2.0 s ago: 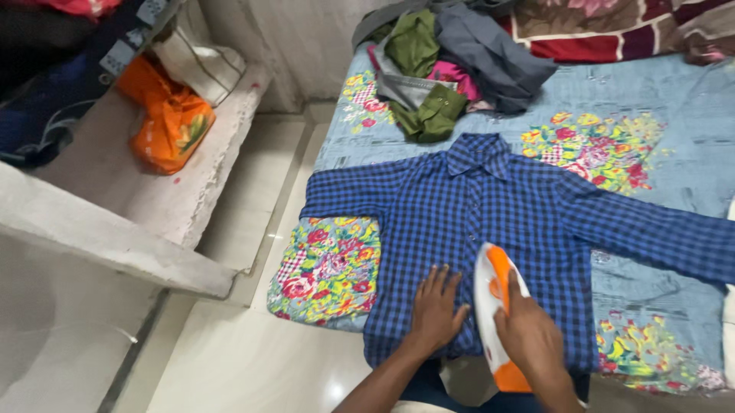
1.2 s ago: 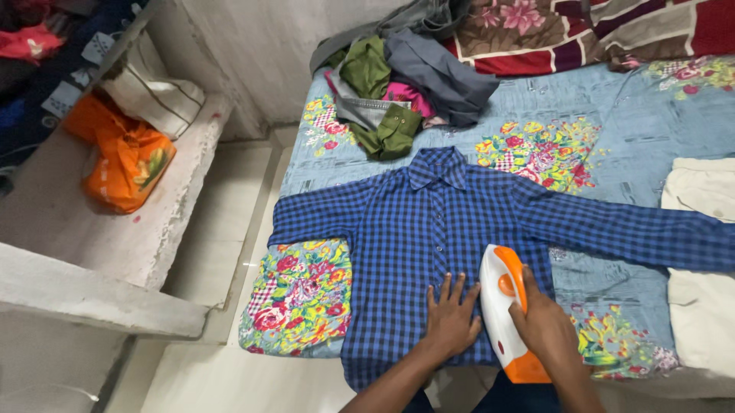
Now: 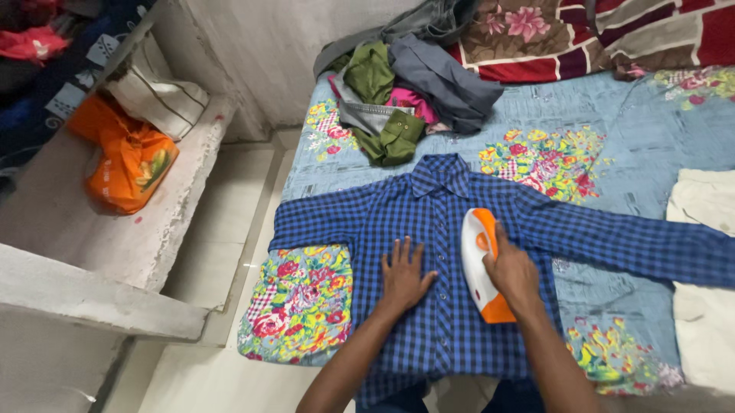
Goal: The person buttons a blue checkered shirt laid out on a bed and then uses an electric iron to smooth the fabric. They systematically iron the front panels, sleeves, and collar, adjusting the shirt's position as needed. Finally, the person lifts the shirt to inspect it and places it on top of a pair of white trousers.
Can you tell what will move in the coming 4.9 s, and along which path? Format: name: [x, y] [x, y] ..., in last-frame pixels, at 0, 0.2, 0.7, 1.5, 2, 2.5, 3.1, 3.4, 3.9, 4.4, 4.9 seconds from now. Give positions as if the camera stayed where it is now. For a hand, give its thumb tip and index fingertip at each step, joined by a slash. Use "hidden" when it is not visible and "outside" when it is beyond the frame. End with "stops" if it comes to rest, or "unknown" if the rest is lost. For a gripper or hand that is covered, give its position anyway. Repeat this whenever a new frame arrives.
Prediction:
orange and white electric iron: [485, 265] [494, 235] [481, 237] [422, 235] [407, 213] [389, 243] [383, 242] [366, 232] [378, 297] [526, 347] [530, 249]
left hand: [436, 273]/[419, 243] [425, 267]/[408, 239] [424, 265]/[408, 238] [403, 259]/[395, 235] [330, 243]/[312, 226] [327, 244]/[307, 228] [327, 244]/[306, 227] [326, 242]/[305, 224] [325, 240]/[305, 223] [345, 242]/[318, 218] [446, 269]/[427, 238]
right hand: [488, 255]/[501, 222] [495, 224]/[514, 193] [482, 228]/[495, 193] [424, 228]/[432, 194] [405, 202]/[417, 171] [389, 237]/[393, 202] [382, 240]/[383, 201] [365, 227]/[362, 190] [379, 297]/[379, 252] [533, 354]/[552, 306] [534, 238]/[557, 205]

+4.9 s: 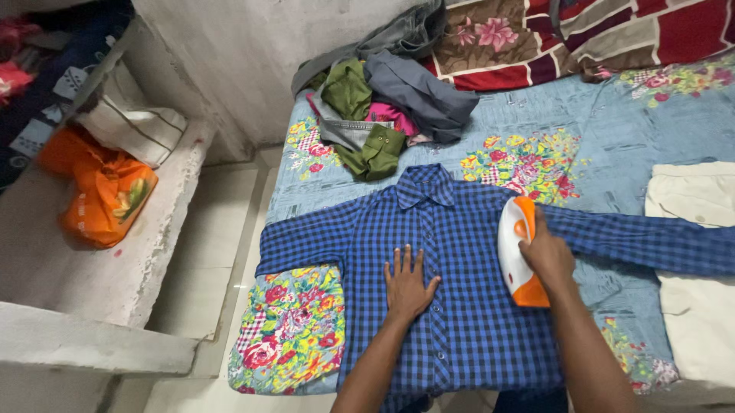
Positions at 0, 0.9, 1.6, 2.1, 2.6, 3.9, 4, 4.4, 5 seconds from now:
orange and white electric iron: [520, 251] [482, 233] [486, 297] [492, 258] [506, 301] [485, 291] [491, 288] [497, 291] [523, 304]
left hand: [440, 278]/[418, 248] [441, 276]/[420, 246] [440, 274]/[421, 245] [434, 319]/[413, 286] stops
right hand: [523, 241]/[543, 206] [481, 224]/[496, 189] [490, 286]/[501, 245] [494, 247]/[509, 213] [509, 293]/[517, 248] [489, 283]/[496, 241] [495, 280]/[504, 239] [499, 280]/[511, 239] [530, 296]/[542, 253]

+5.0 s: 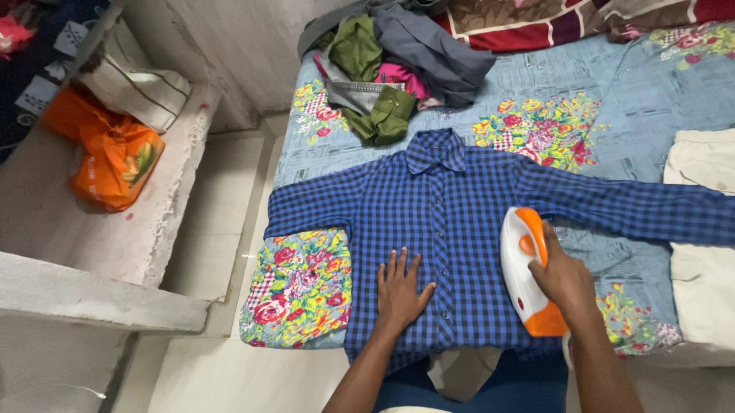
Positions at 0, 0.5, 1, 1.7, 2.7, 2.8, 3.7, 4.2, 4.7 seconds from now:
orange and white electric iron: [527, 271] [485, 255] [506, 195] [491, 193] [407, 187] [405, 188] [391, 246] [392, 291] [389, 307]
left hand: [433, 284]/[415, 254] [461, 264]/[440, 230] [464, 262]/[447, 232] [459, 258]/[438, 225] [381, 231]/[361, 212] [374, 222]/[356, 207] [336, 202]/[326, 183] [336, 201]/[326, 184] [329, 204]/[321, 187]
right hand: [534, 263]/[549, 221] [489, 246]/[499, 207] [505, 183]/[526, 153] [490, 186]/[504, 151] [404, 179]/[413, 146] [403, 180]/[412, 147] [401, 243]/[381, 212] [402, 291]/[371, 279] [401, 303]/[395, 266]

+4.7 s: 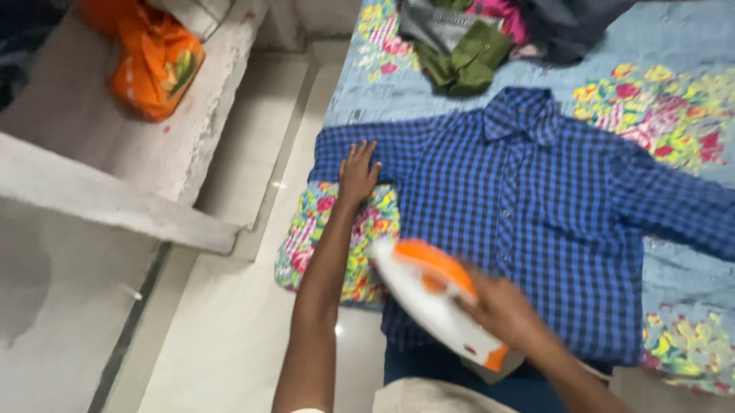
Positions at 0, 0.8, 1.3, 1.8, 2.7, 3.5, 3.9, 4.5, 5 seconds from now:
orange and white electric iron: [440, 302] [446, 337] [560, 324] [579, 293] [584, 259] [609, 209] [622, 220] [635, 328] [579, 345]
left hand: [379, 164]/[373, 142] [415, 238]/[412, 215] [521, 285]/[521, 247] [521, 292]/[518, 255] [525, 294]/[525, 256] [519, 296]/[520, 260] [521, 297]/[522, 260] [528, 346]/[525, 293] [519, 365]/[508, 293]
right hand: [455, 302]/[454, 257] [447, 330]/[455, 275] [568, 310]/[596, 269] [589, 283]/[615, 242] [594, 244]/[625, 209] [614, 197]/[655, 162] [623, 201]/[662, 168] [651, 319]/[693, 284] [590, 346]/[617, 301]

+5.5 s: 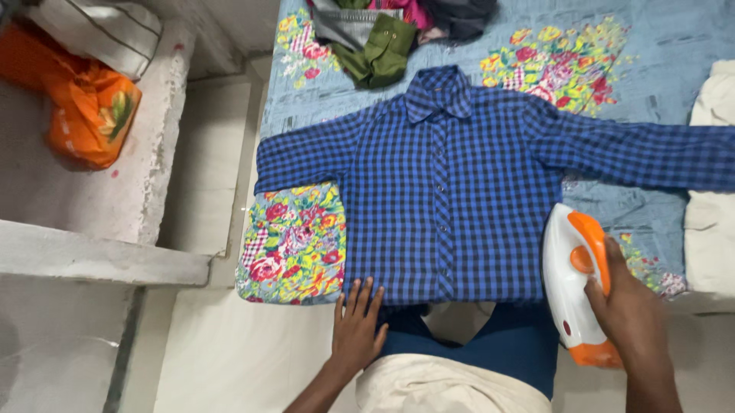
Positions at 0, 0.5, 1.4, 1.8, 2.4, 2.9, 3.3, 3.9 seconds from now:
orange and white electric iron: [578, 285] [507, 257] [491, 163] [520, 154] [521, 232] [577, 277] [698, 247] [693, 221]
left hand: [385, 326]/[380, 288] [462, 272]/[452, 231] [466, 234]/[456, 202] [460, 237]/[453, 207] [463, 235]/[462, 200] [477, 295]/[464, 245] [467, 320]/[463, 277] [458, 316]/[458, 275]
right hand: [589, 277]/[611, 237] [509, 247]/[529, 207] [494, 149]/[504, 113] [523, 134]/[535, 105] [523, 214]/[541, 176] [584, 271]/[612, 236] [678, 283]/[717, 273] [687, 234]/[719, 236]

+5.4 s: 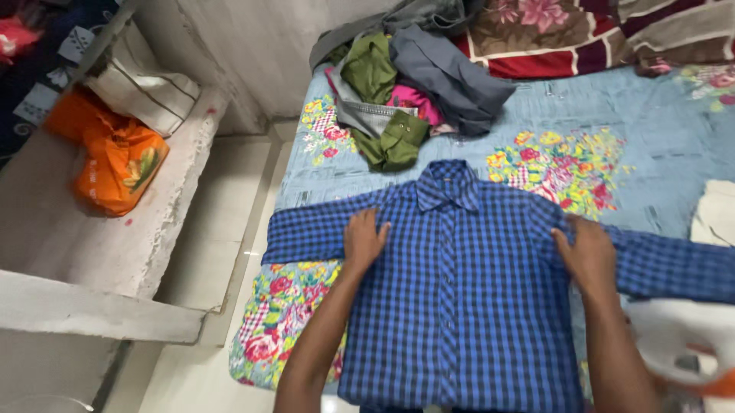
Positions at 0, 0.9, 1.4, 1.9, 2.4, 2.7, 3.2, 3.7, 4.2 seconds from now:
blue checkered shirt: [451, 285] [446, 196] outside outside outside outside outside hidden hidden
left hand: [390, 227]/[378, 211] [315, 131]/[308, 128] outside outside outside outside unknown
right hand: [553, 229]/[569, 218] [571, 129]/[573, 119] outside outside outside outside outside outside outside

